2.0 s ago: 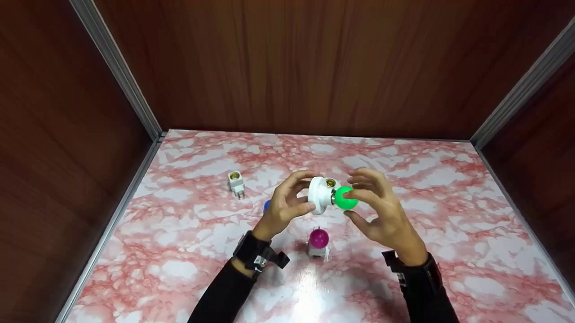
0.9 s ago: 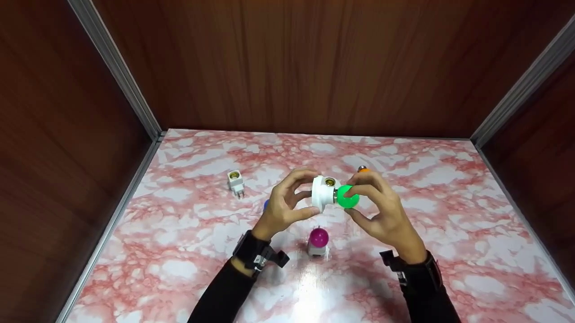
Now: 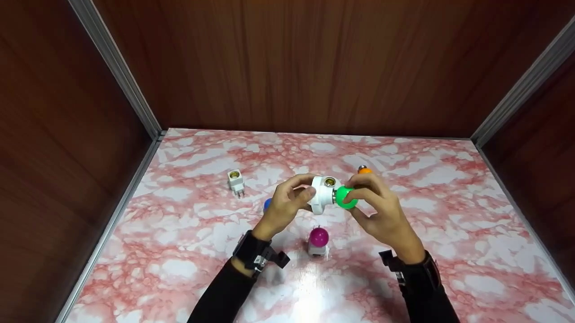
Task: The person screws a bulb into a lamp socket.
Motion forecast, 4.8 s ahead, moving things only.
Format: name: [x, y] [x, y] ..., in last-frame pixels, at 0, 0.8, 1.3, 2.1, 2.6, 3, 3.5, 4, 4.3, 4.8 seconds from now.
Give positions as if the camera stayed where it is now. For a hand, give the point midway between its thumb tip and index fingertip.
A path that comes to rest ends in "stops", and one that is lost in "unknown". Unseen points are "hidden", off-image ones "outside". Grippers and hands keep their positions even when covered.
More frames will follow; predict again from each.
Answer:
left hand: [323, 180] [325, 189] [324, 185] [323, 183] [324, 183] [322, 181] [323, 182] [323, 186] [325, 190] [326, 196]
right hand: [350, 199] [349, 193] [349, 191] [347, 198] [347, 195] [348, 192] [349, 196] [350, 192] stops

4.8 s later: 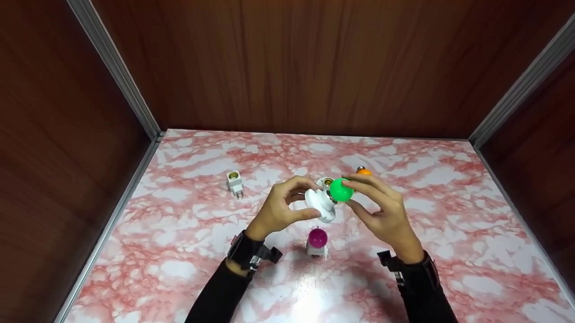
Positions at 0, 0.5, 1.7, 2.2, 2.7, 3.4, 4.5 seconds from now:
green bulb: [341, 190] [314, 186] [298, 234] [316, 237] stops
round white lamp socket: [320, 205] [306, 206] [299, 246] [315, 249] stops
blue bulb: [270, 207] [270, 207] [270, 207] [270, 207] [270, 207] [273, 204] [296, 196]
round white lamp socket: [326, 183] [326, 183] [326, 183] [326, 183] [326, 183] [325, 185] [341, 185]
magenta bulb in plug-in socket: [317, 240] [317, 240] [322, 240] [341, 243] stops
left hand: [324, 197] [304, 204] [303, 239] [320, 241] [313, 228] [284, 202] [306, 192]
right hand: [350, 189] [363, 181] [386, 177] [386, 179] [376, 181] [330, 181] [342, 180]

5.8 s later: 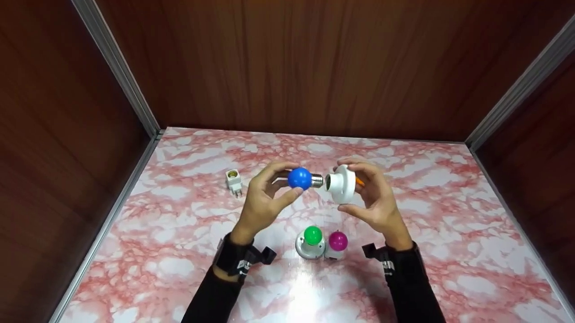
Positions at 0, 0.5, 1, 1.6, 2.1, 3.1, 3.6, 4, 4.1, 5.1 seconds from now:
blue bulb: [301, 179] [310, 182] [308, 184] [311, 183] stops
left hand: [304, 175] [315, 178] [314, 178] [315, 179] stops

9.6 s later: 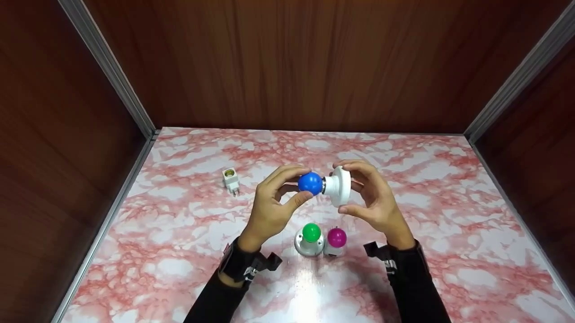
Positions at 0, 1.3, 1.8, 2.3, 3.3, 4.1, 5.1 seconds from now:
blue bulb: [311, 184] [311, 185] [311, 187] [310, 184] [309, 185] [314, 186] [362, 218]
round white lamp socket: [339, 186] [338, 187] [338, 188] [338, 186] [336, 188] [336, 195] [373, 236]
left hand: [316, 179] [317, 180] [318, 182] [315, 177] [316, 180] [317, 180] [264, 161]
right hand: [345, 184] [344, 182] [344, 180] [343, 180] [341, 182] [341, 196] [381, 238]

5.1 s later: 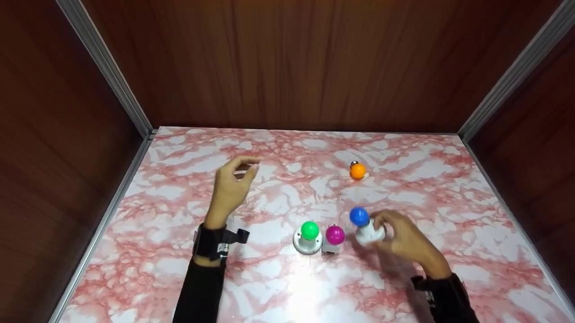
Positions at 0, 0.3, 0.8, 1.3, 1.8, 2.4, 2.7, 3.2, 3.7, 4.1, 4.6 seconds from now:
blue bulb: [359, 216] [359, 230] [362, 239] stops
round white lamp socket: [370, 233] [360, 245] [356, 251] stops
orange bulb: [358, 170] [358, 170] [358, 170] [358, 170] [357, 170] [359, 170] [369, 167] [380, 160] [374, 164] [371, 165] [364, 165]
white plug-in socket adapter: [232, 180] [232, 180] [232, 180] [232, 180] [228, 174] [230, 174] [235, 173] [253, 160] [251, 165] [257, 161] [268, 161]
left hand: [263, 160] [249, 161] [241, 165] [237, 165] [234, 166] [236, 173] [243, 167] [258, 155] [260, 156] [259, 150] [270, 150]
right hand: [378, 235] [365, 239] [360, 236] [379, 195] [361, 164] [357, 168] [369, 163] [383, 154] [375, 159] [374, 157] [369, 161]

